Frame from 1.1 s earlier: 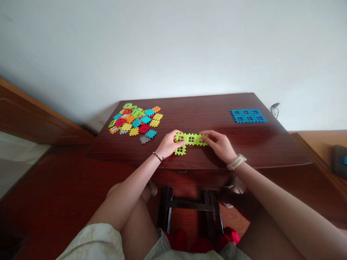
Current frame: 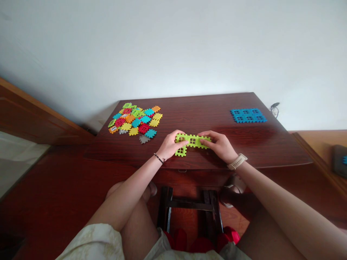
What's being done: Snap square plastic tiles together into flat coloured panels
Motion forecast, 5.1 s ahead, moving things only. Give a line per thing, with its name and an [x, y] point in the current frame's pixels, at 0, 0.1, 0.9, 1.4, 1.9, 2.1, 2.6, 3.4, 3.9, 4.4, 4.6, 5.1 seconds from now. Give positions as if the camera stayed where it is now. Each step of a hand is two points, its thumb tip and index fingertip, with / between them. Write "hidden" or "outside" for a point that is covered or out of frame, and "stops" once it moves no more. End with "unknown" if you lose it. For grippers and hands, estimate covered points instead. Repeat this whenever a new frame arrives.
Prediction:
left hand: [189, 142]/[185, 136] [189, 142]/[186, 137] [191, 142]/[187, 137] [190, 141]/[186, 135] [188, 139]/[184, 135] [185, 137]/[186, 134] [188, 153]/[188, 135] [188, 158]/[192, 140] [188, 157]/[193, 140] [177, 136]/[179, 128] [160, 122]/[161, 117] [140, 115]/[138, 111]
right hand: [200, 139]/[198, 137] [200, 139]/[199, 136] [199, 139]/[199, 138] [198, 138]/[199, 137] [197, 138]/[197, 135] [197, 137]/[198, 133] [196, 140]/[195, 138] [196, 142]/[193, 141] [193, 146]/[190, 141] stops

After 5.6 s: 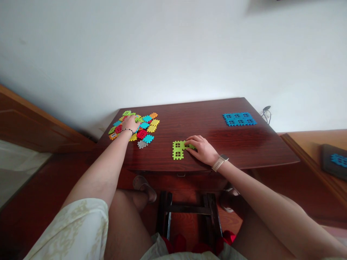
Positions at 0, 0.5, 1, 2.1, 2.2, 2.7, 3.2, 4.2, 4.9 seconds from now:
lime green window tile: [138, 118] [137, 118] [151, 117] [178, 145] [179, 145] [180, 144] [180, 145] [186, 150] [186, 150]
left hand: [142, 122]/[137, 118] [137, 121]/[137, 118] [151, 115]/[147, 117] [183, 148]/[181, 148] [184, 151]/[182, 150] [183, 151]/[185, 139] [185, 151]/[185, 140] [183, 156]/[186, 145] [184, 156]/[186, 149]
right hand: [187, 148]/[184, 146] [187, 148]/[184, 146] [188, 146]/[186, 143] [186, 142]/[186, 140] [186, 144]/[186, 141] [188, 143]/[188, 141] [189, 151]/[186, 140] [193, 154]/[188, 150] [193, 154]/[188, 151]

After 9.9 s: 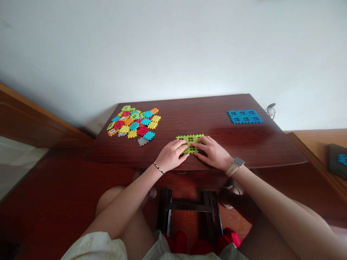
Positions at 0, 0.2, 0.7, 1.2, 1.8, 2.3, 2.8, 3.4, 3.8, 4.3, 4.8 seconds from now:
left hand: [188, 153]/[191, 148] [188, 154]/[188, 151] [188, 153]/[189, 152] [188, 153]/[189, 152] [188, 153]/[192, 151] [189, 153]/[192, 151] [190, 153]/[188, 137] stops
right hand: [195, 153]/[188, 145] [195, 153]/[189, 145] [195, 153]/[189, 145] [195, 153]/[189, 145] [195, 152]/[191, 147] [196, 149]/[191, 147] [194, 153]/[192, 136] [193, 154]/[192, 136] [194, 151]/[194, 132] [198, 144]/[201, 128] [203, 139]/[201, 131]

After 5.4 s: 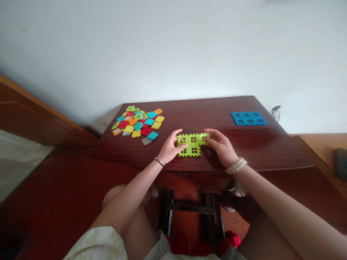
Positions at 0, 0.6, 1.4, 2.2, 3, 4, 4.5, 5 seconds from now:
left hand: [188, 145]/[183, 131] [188, 145]/[186, 137] [189, 144]/[185, 138] [193, 141]/[190, 138] [193, 142]/[191, 139] [193, 144]/[193, 141] [194, 144]/[194, 141] [194, 141]/[191, 138]
right hand: [204, 138]/[204, 131] [200, 139]/[202, 132] [197, 141]/[201, 132] [195, 141]/[201, 136] [196, 141]/[199, 137] [198, 139]/[202, 135] [202, 135]/[201, 137] [196, 141]/[199, 135]

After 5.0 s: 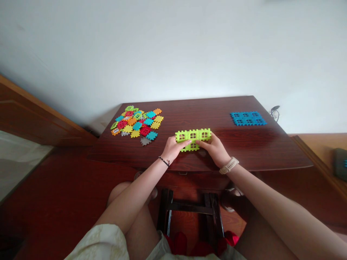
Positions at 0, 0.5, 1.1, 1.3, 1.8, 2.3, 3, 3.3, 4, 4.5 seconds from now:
left hand: [194, 141]/[191, 138] [191, 139]/[189, 138] [190, 139]/[187, 137] [188, 140]/[182, 134] [184, 143]/[182, 135] [188, 146]/[189, 139] [196, 150]/[199, 142] [197, 150]/[198, 143] [197, 149]/[198, 141] [189, 145]/[197, 140]
right hand: [196, 141]/[199, 135] [197, 138]/[200, 134] [200, 138]/[204, 131] [203, 138]/[206, 129] [203, 144]/[201, 133] [202, 143]/[198, 135] [203, 141]/[201, 136] stops

